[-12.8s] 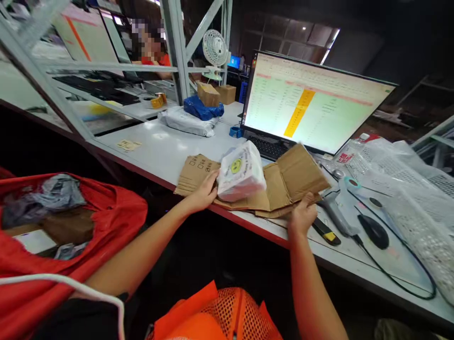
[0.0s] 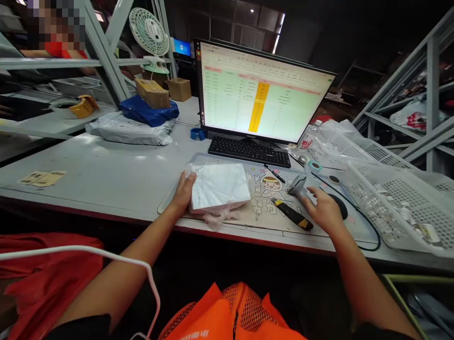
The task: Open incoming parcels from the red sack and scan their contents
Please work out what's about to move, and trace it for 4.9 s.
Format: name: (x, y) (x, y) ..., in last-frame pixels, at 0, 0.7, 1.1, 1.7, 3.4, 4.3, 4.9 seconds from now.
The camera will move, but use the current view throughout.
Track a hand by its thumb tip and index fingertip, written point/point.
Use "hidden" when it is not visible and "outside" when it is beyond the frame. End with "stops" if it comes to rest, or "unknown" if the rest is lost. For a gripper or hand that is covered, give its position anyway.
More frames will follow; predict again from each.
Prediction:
pale blue and pink box: (219, 187) (235, 191) (232, 193) (235, 205) (240, 330) (243, 329) (237, 332)
translucent plastic bag: (219, 194) (235, 197) (232, 200) (234, 213) outside outside (238, 338)
yellow and black utility knife: (292, 214) (255, 178) (278, 197) (293, 209) stops
left hand: (194, 172)/(195, 171) (208, 175)/(211, 180) (208, 175)/(207, 176) (236, 194)/(229, 203) (230, 263)/(226, 260) (242, 292)/(246, 288) (240, 287)/(241, 286)
right hand: (298, 201)/(298, 194) (254, 179)/(246, 173) (275, 194)/(268, 193) (233, 179)/(230, 173) (266, 292)/(256, 300) (264, 268)/(272, 292) (248, 259)/(254, 281)

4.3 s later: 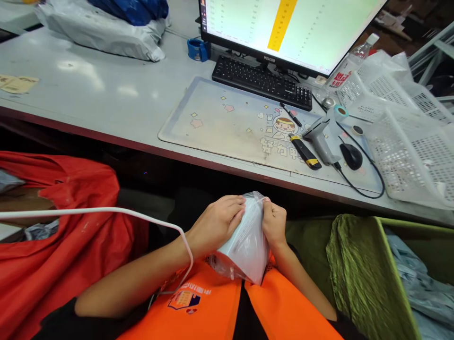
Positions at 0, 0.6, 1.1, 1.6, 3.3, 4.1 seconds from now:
pale blue and pink box: (243, 236) (238, 237) (241, 232) (244, 227) (239, 102) (256, 119)
translucent plastic bag: (245, 244) (239, 240) (243, 236) (248, 233) hidden hidden
gray barcode scanner: (321, 141) (321, 141) (321, 141) (321, 141) (321, 141) (311, 87)
left hand: (245, 211)/(249, 210) (243, 209)/(244, 208) (244, 207)/(248, 201) (231, 251)/(220, 260) (199, 102)/(211, 108) (227, 106)/(230, 121)
right hand: (266, 198)/(271, 217) (253, 187)/(257, 206) (250, 187)/(254, 206) (260, 188)/(265, 206) (429, 163)/(418, 167) (326, 91)/(313, 117)

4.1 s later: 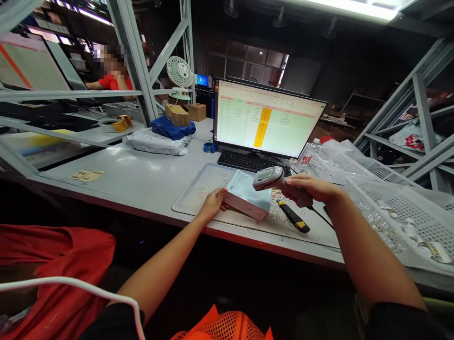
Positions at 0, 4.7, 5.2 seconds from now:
small taped cardboard parcel with label: hidden outside (58, 293)
left hand: (227, 187)/(229, 194) outside unknown

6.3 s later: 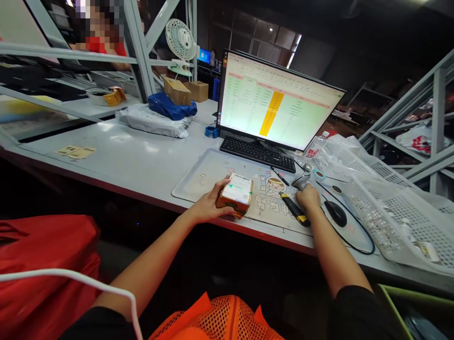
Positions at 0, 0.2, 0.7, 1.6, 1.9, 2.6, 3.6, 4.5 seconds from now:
gray barcode scanner: (304, 184) (304, 177) (295, 166) (310, 198) (310, 198) (310, 198) (310, 198) (316, 196)
small taped cardboard parcel with label: (236, 195) (240, 196) (243, 197) (265, 197) (249, 201) (255, 203) (255, 201) (256, 181)
left hand: (233, 211)/(231, 180) (234, 214)/(236, 184) (233, 213)/(239, 191) (255, 232)/(254, 197) (255, 184)/(255, 180) (257, 187)/(258, 186) (248, 180)/(253, 185) (256, 188)/(247, 163)
right hand: (299, 192)/(306, 188) (300, 184)/(304, 186) (293, 180)/(296, 179) (263, 192)/(269, 178) (244, 196)/(260, 177) (269, 185)/(260, 184) (271, 177)/(257, 182) (312, 210)/(304, 204)

